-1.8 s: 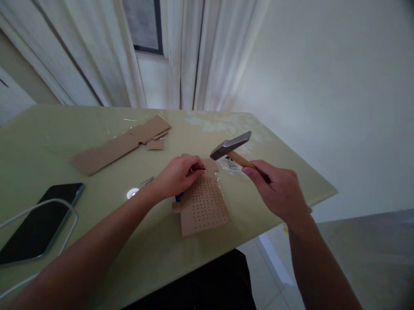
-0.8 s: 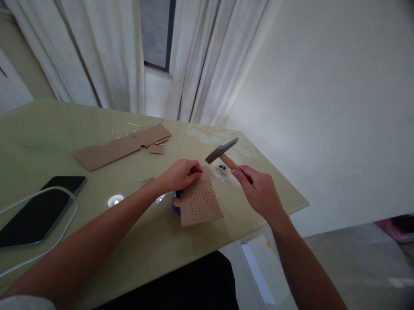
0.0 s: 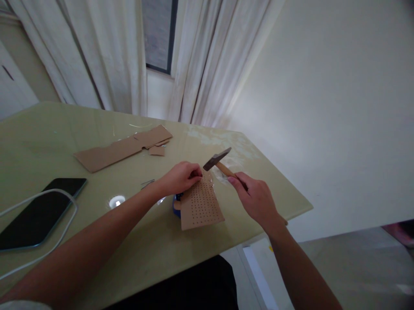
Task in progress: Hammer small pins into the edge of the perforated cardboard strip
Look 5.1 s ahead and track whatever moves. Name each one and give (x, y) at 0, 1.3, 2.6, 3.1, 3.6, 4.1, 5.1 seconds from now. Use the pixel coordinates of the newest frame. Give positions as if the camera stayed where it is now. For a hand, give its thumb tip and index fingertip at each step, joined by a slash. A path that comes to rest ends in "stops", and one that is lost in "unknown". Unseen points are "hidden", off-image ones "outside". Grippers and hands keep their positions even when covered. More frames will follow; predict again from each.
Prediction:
wooden-handled hammer: (229, 174) (223, 182) (252, 159) (249, 157) (243, 158) stops
small metal pin: hidden hidden (153, 179) (163, 162) (201, 174) stops
left hand: (199, 178)/(199, 180) (205, 191)/(199, 181) (152, 179)/(148, 182) (166, 162)/(160, 164) (200, 172)/(204, 172) (198, 174)/(203, 177) (198, 174)/(202, 177)
right hand: (229, 177)/(229, 184) (222, 183)/(225, 191) (248, 162)/(238, 165) (245, 162)/(237, 165) (241, 164)/(233, 166) stops

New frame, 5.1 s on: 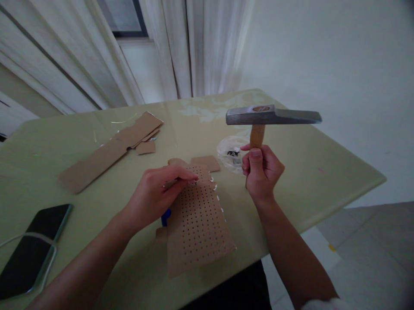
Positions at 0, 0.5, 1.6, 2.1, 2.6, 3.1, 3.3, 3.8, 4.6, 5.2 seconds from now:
wooden-handled hammer: (257, 137) (256, 137) (253, 138) (246, 139) (239, 169) (238, 171) (235, 178) (239, 173) (237, 175) (230, 181)
left hand: (189, 177)/(196, 181) (192, 179)/(199, 181) (194, 181)/(201, 182) (196, 181)/(201, 174) (197, 181)/(201, 167) (196, 180)/(202, 167) (197, 181)/(203, 168) (197, 181)/(202, 171) (198, 183)/(205, 171) (202, 188)/(204, 161)
right hand: (254, 148)/(242, 151) (254, 148)/(241, 151) (251, 149)/(239, 152) (245, 150)/(235, 152) (240, 175)/(244, 181) (235, 181)/(240, 186) (233, 183)/(237, 187) (236, 181)/(238, 184) (236, 183)/(239, 189) (230, 187)/(234, 192)

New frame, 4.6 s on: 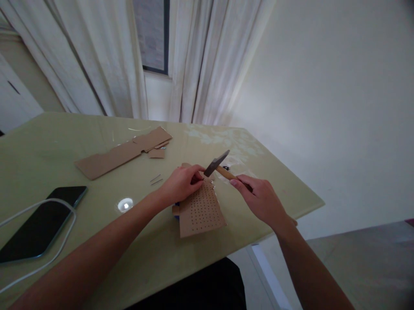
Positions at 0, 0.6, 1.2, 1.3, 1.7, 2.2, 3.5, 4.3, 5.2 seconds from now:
wooden-handled hammer: (230, 177) (224, 182) (245, 157) (246, 153) (244, 154) (247, 153) stops
small metal pin: (155, 178) (155, 178) hidden hidden hidden (167, 150) (206, 178) stops
left hand: (201, 183)/(207, 174) (203, 187)/(206, 168) (164, 167)/(163, 167) (155, 172)/(154, 173) (153, 175)/(150, 178) (169, 152)/(170, 147) (207, 178)/(204, 180) stops
right hand: (230, 179)/(230, 188) (225, 185)/(225, 192) (243, 163)/(234, 166) (244, 159)/(235, 161) (243, 159)/(234, 161) (246, 159)/(236, 161) stops

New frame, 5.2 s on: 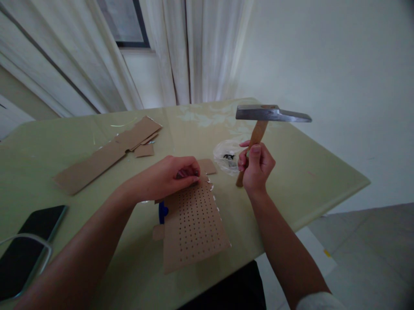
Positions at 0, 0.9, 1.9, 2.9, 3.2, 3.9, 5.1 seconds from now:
wooden-handled hammer: (257, 133) (257, 133) (256, 133) (236, 169) (235, 174) (234, 172) (227, 180)
left hand: (200, 180)/(199, 180) (201, 179)/(199, 180) (200, 182)/(198, 183) (198, 182)/(199, 184) (197, 183)/(198, 187) (196, 183)/(198, 185) (201, 198)/(199, 182)
right hand: (255, 143)/(241, 148) (255, 143)/(241, 148) (253, 144)/(240, 148) (236, 178)/(241, 182) (235, 181)/(240, 184) (235, 180)/(241, 185) (227, 187)/(232, 191)

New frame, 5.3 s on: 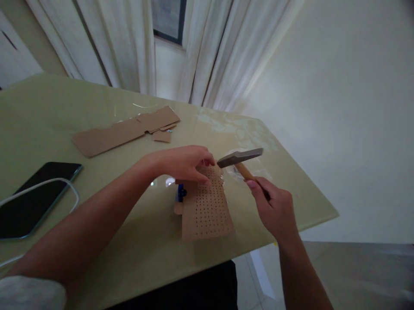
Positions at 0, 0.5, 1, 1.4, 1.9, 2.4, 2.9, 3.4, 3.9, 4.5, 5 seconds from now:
wooden-handled hammer: (246, 174) (272, 147) (283, 156) (281, 155) (279, 154) (279, 154) (277, 154) (271, 153) (250, 176) (257, 175) (256, 176)
small metal pin: hidden (157, 170) (164, 156) (219, 160) (221, 170) (222, 174) stops
left hand: (209, 183)/(210, 169) (163, 170)/(160, 166) (162, 161)/(157, 162) (218, 158)/(216, 161) (219, 168)/(221, 171) (219, 171)/(221, 175) (220, 173)/(220, 176) (220, 174)/(218, 177) (222, 176)/(219, 177) (219, 177)/(217, 178) (219, 178)/(218, 178)
right hand: (247, 182)/(244, 185) (269, 153)/(255, 154) (277, 161)/(262, 162) (274, 160)/(259, 162) (274, 160)/(259, 162) (274, 160)/(258, 161) (273, 160)/(258, 161) (269, 160)/(254, 163) (255, 181)/(250, 188) (262, 183)/(258, 192) (259, 183)/(255, 191)

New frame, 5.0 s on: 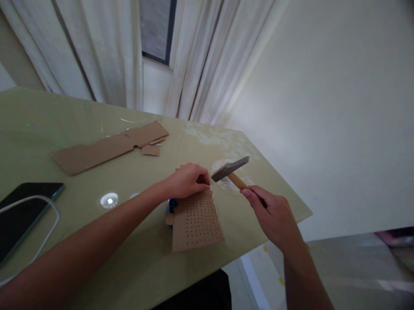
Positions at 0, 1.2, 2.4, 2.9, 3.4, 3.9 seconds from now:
wooden-handled hammer: (239, 183) (240, 184) (232, 193) (241, 201) (226, 188) (209, 182)
left hand: (208, 187)/(207, 187) (209, 192)/(209, 188) (206, 199)/(206, 188) (205, 187)/(207, 176) (196, 166)/(196, 159) (185, 189)/(176, 179)
right hand: (242, 189)/(239, 197) (242, 191)/(240, 197) (233, 197)/(231, 202) (244, 207)/(238, 209) (231, 195)/(224, 194) (212, 188)/(209, 185)

